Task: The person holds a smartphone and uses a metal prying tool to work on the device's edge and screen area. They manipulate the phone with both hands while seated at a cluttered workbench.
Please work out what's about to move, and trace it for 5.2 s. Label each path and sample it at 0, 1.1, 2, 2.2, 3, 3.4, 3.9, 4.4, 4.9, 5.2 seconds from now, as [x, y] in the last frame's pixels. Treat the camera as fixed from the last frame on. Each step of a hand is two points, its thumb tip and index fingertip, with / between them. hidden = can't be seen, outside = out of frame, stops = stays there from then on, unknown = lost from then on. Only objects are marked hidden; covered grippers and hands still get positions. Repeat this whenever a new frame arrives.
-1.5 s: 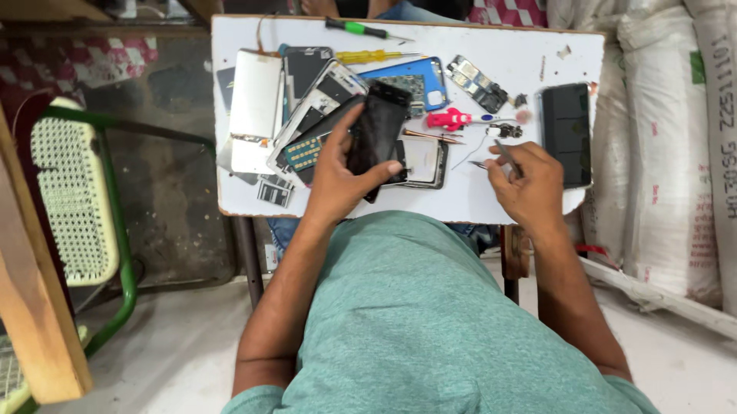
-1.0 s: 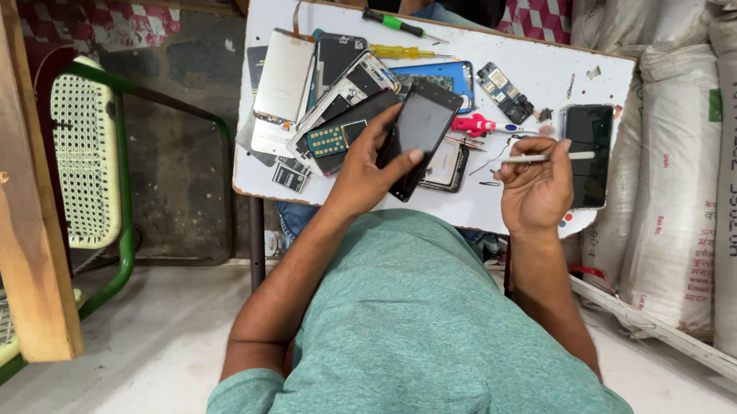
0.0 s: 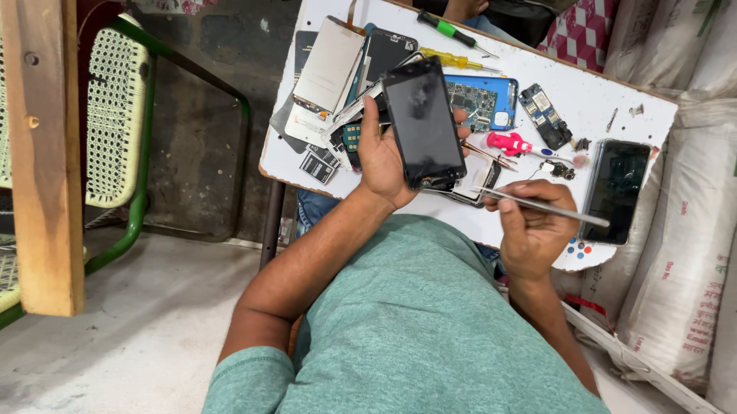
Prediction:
metal tweezers: [544, 207] [486, 216] [488, 219] [484, 212] [462, 225] [473, 217] [478, 207] [463, 212] stops
left hand: [364, 97]/[448, 96] [371, 102]/[438, 96] [369, 102]/[435, 94] [372, 103]/[438, 96] [372, 106]/[438, 102] [372, 107]/[436, 103] [376, 104]/[439, 98] [380, 104]/[448, 101] stops
right hand: [507, 197]/[522, 189] [455, 194]/[465, 195] [457, 195]/[465, 197] [453, 191]/[462, 191] [437, 193]/[438, 195] [442, 190]/[450, 189] [447, 182]/[456, 181] [444, 178]/[445, 177] [450, 176]/[444, 175] [452, 175]/[444, 176]

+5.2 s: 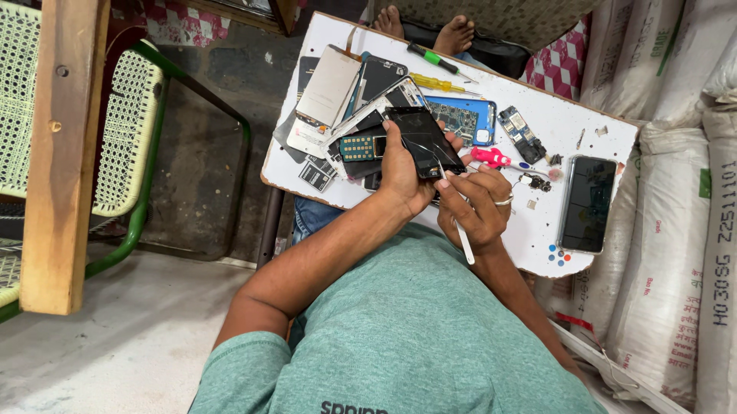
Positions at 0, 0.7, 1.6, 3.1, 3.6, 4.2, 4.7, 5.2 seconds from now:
black smartphone: [425, 143] [425, 127] [449, 160] [448, 188] [445, 185] [455, 182] [463, 177] [464, 204]
metal tweezers: [456, 215] [539, 196] [547, 191] [549, 159] [551, 156] [553, 143] [558, 160] [557, 205]
left hand: [382, 124]/[442, 125] [409, 117]/[434, 95] [427, 154]/[464, 125] [437, 163]/[480, 173] [446, 173]/[479, 160] [454, 183]/[475, 158] [467, 194]/[479, 155] [478, 227]/[487, 167]
right hand: [446, 183]/[439, 182] [502, 179]/[512, 169] [504, 177]/[521, 159] [497, 147]/[513, 146] [501, 148]/[514, 150] [508, 151]/[513, 151] [514, 165]/[521, 157] [515, 203]/[525, 197]

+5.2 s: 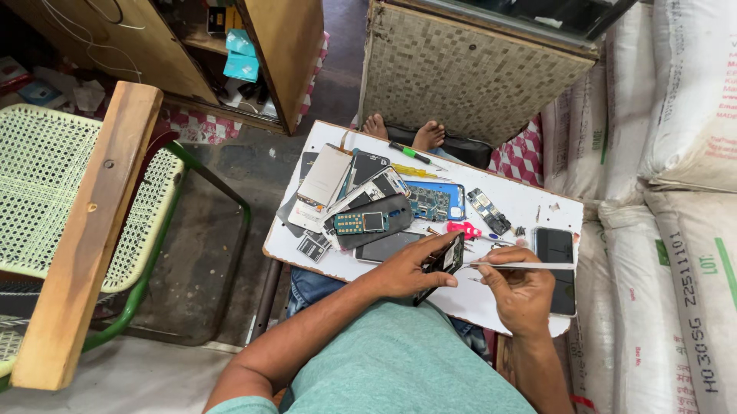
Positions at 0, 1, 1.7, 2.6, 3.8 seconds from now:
metal tweezers: [521, 266] [512, 271] [516, 263] [514, 283] [496, 290]
right hand: [485, 265]/[493, 259] [477, 277]/[482, 272] [484, 269]/[485, 258] [486, 275]/[499, 271] [478, 291]/[483, 283]

